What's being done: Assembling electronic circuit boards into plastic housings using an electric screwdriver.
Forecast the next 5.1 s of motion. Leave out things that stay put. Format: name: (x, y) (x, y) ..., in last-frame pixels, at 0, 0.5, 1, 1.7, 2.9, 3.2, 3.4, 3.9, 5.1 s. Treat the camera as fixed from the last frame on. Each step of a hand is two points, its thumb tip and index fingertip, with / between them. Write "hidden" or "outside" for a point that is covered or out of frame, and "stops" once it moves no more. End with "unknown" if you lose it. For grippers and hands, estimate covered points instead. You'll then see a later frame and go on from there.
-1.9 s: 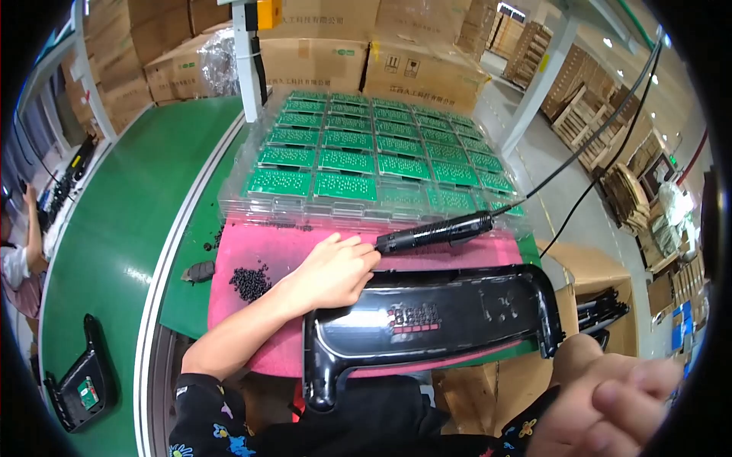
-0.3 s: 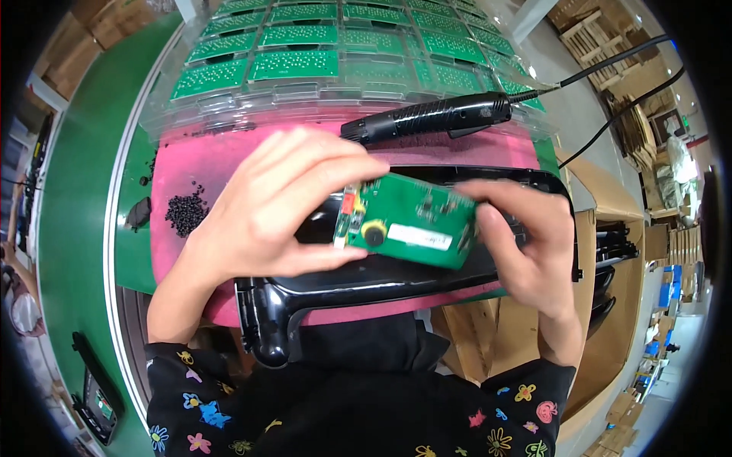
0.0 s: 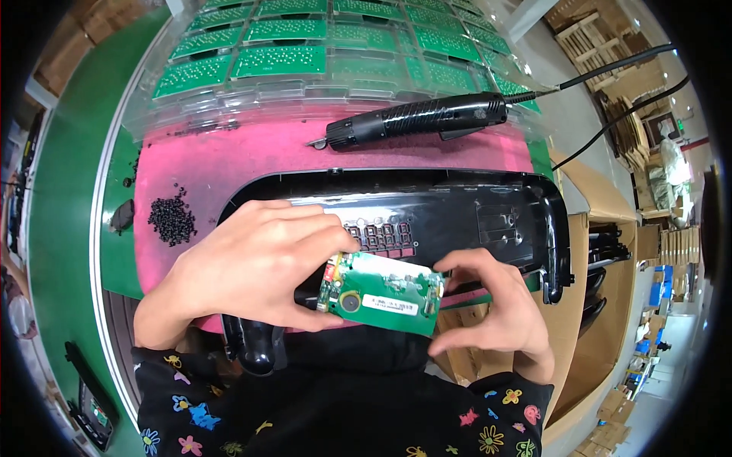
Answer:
black electric screwdriver: (417, 120) (417, 120) (417, 120) (417, 120) (454, 91) (530, 161) (544, 222) (500, 303) (519, 213)
green circuit board: (382, 292) (382, 234) (383, 231) (375, 233) (361, 239) stops
left hand: (334, 308)/(349, 250) (334, 268)/(342, 213) (332, 269)/(341, 210) (338, 270)/(342, 208) (222, 179)/(224, 158) (345, 178)/(355, 157) (354, 214)/(370, 194) (351, 224)/(366, 189) (314, 245)/(350, 232)
right hand: (430, 338)/(442, 273) (428, 262)/(434, 213) (430, 260)/(432, 212) (431, 256)/(436, 203) (556, 44)/outside (674, 169)/(631, 87) (694, 240)/(659, 178) (658, 386)/(662, 282) (621, 238)/(550, 165)

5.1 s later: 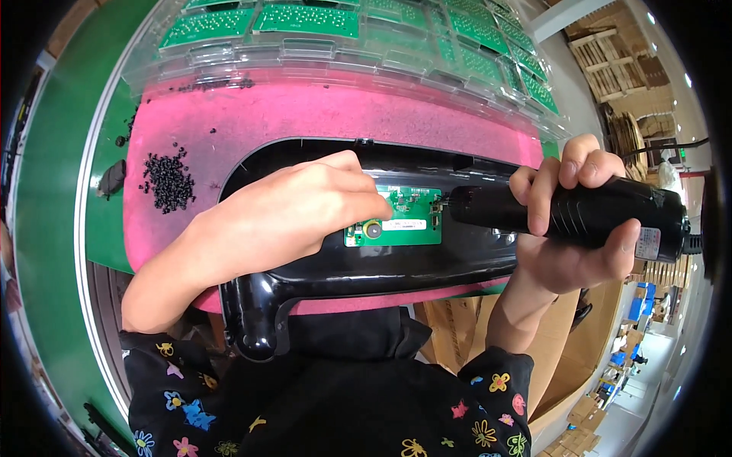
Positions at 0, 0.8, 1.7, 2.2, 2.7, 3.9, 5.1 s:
black electric screwdriver: (566, 210) (558, 196) (554, 276) (552, 245) (521, 211) (540, 248) (486, 277)
left hand: (333, 221)/(375, 211) (327, 213)/(366, 204) (404, 187)/(416, 163) (379, 200)/(403, 170) (352, 105)/(352, 109) (363, 197)/(368, 184) (368, 190)/(353, 186)
right hand: (641, 245)/(588, 170) (621, 204)/(571, 148) (640, 382)/(659, 303) (667, 340)/(661, 247) (619, 255)/(553, 162) (658, 322)/(637, 223) (451, 408)/(448, 257)

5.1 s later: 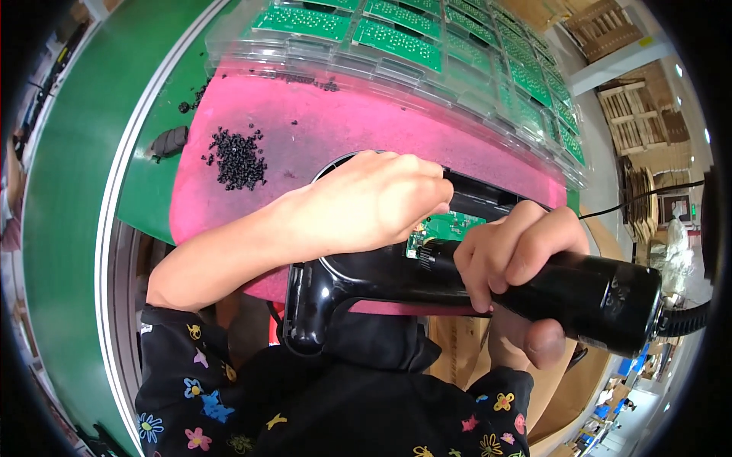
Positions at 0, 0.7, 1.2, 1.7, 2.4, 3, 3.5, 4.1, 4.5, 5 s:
black electric screwdriver: (547, 286) (593, 301) (590, 271) (579, 203) (520, 165) stops
black plastic housing: (406, 260) (406, 260) (406, 260) (434, 259) (160, 35) (59, 158) (49, 217) stops
green circuit board: (444, 232) (444, 232) (444, 232) (443, 251) (111, 120) (47, 193) (49, 231) stops
black plastic housing: hidden hidden hidden hidden hidden hidden (643, 320) (453, 247) (443, 246) (423, 262)
green circuit board: (528, 80) (528, 80) (528, 80) (528, 80) (528, 80) (528, 80) (528, 80) (528, 80) (526, 81) (506, 170)
left hand: (437, 210)/(423, 204) (449, 265)/(482, 189) (403, 138)/(436, 114) (397, 193)/(393, 172) (54, 164)/(46, 142) (38, 204)/(46, 192) (82, 148)/(88, 120) (413, 171)/(406, 156) (403, 166)/(397, 151) (406, 152)/(484, 100)
right hand: (543, 367)/(530, 266) (649, 367)/(650, 300) (617, 287)/(590, 246) (616, 180)/(598, 172) (595, 306)/(611, 303) (560, 321)/(567, 318) (631, 343)/(646, 337) (540, 159)/(550, 132) (528, 102)/(541, 85) (529, 189)/(529, 147)

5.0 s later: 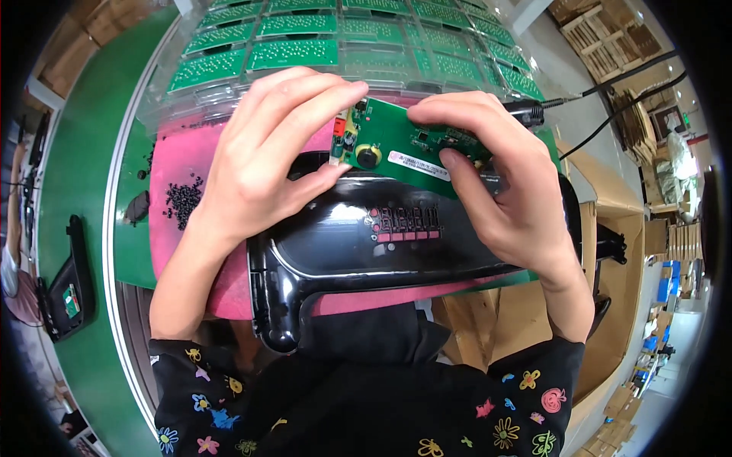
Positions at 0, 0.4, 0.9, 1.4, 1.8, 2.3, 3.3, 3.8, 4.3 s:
black electric screwdriver: (512, 114) (512, 114) (512, 114) (512, 114) (512, 114) (512, 114) (512, 122) (522, 225) (516, 286)
green circuit board: (406, 144) (420, 235) (414, 235) (402, 225) (401, 223) (403, 218) (398, 236) stops
left hand: (324, 158)/(358, 86) (358, 251)/(390, 188) (357, 265)/(375, 201) (351, 253)/(368, 194) (354, 254)/(366, 193) (352, 225)/(350, 176) (338, 174)/(341, 160) (366, 230)/(379, 208) (360, 252)/(362, 237)
right hand: (452, 152)/(424, 111) (479, 244)/(477, 222) (460, 276)/(469, 215) (451, 250)/(455, 203) (450, 249)/(454, 201) (483, 220)/(493, 158) (616, 78)/(567, 16) (648, 306)/(655, 158) (541, 428)/(613, 319)

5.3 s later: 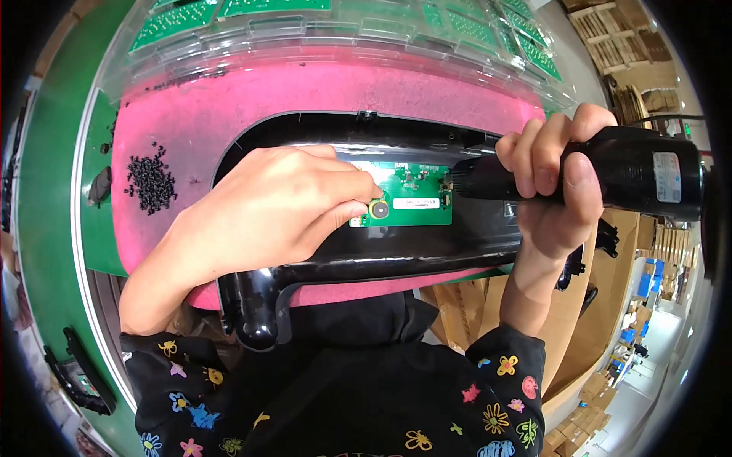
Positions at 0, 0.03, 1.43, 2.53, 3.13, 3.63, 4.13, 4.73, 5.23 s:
black electric screwdriver: (574, 174) (571, 174) (572, 249) (511, 122) (534, 206) (520, 242) (516, 211) (505, 208) (518, 200)
left hand: (351, 209)/(350, 202) (349, 209)/(346, 202) (369, 199)/(378, 194) (340, 173)/(334, 160) (365, 197)/(363, 176) (368, 212)/(383, 199) (352, 154)/(356, 145) (354, 170)/(349, 157) (354, 179)/(347, 165)
right hand: (570, 159)/(577, 103) (568, 159)/(573, 102) (665, 333)/(690, 240) (436, 127)/(413, 56) (656, 252)/(644, 137) (624, 334)/(638, 185) (521, 254)/(517, 132) (446, 264)/(459, 130) (511, 270)/(492, 121)

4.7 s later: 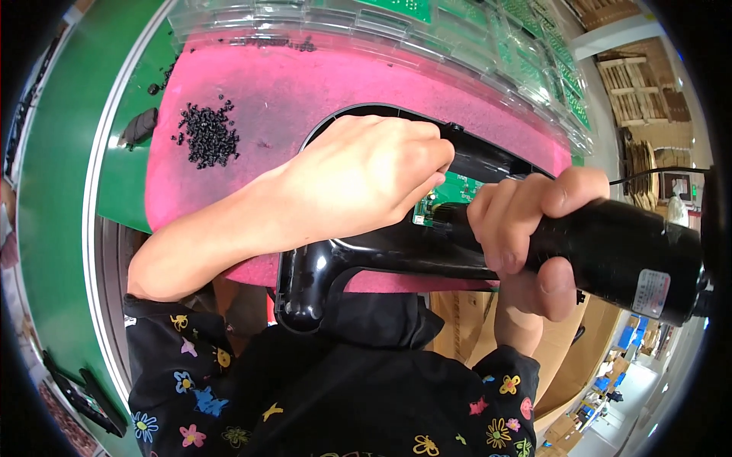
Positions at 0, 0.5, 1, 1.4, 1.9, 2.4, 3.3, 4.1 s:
black electric screwdriver: (574, 246) (587, 242) (584, 182) (586, 183) (606, 196) (614, 263) (609, 238) (608, 236)
black plastic housing: (423, 233) (423, 233) (423, 233) (423, 233) (423, 233) (423, 233) (423, 233) (440, 222)
left hand: (429, 178)/(428, 164) (425, 185)/(421, 171) (422, 191)/(418, 177) (419, 188)/(415, 176) (424, 185)/(418, 171) (448, 207)/(458, 199) (409, 115)/(439, 72) (402, 140)/(431, 108)
right hand: (546, 280)/(563, 182) (585, 290)/(590, 186) (596, 178)/(579, 113) (576, 178)/(560, 115) (620, 192)/(600, 140) (667, 318)/(682, 249) (622, 246)/(613, 199) (621, 258)/(616, 209)

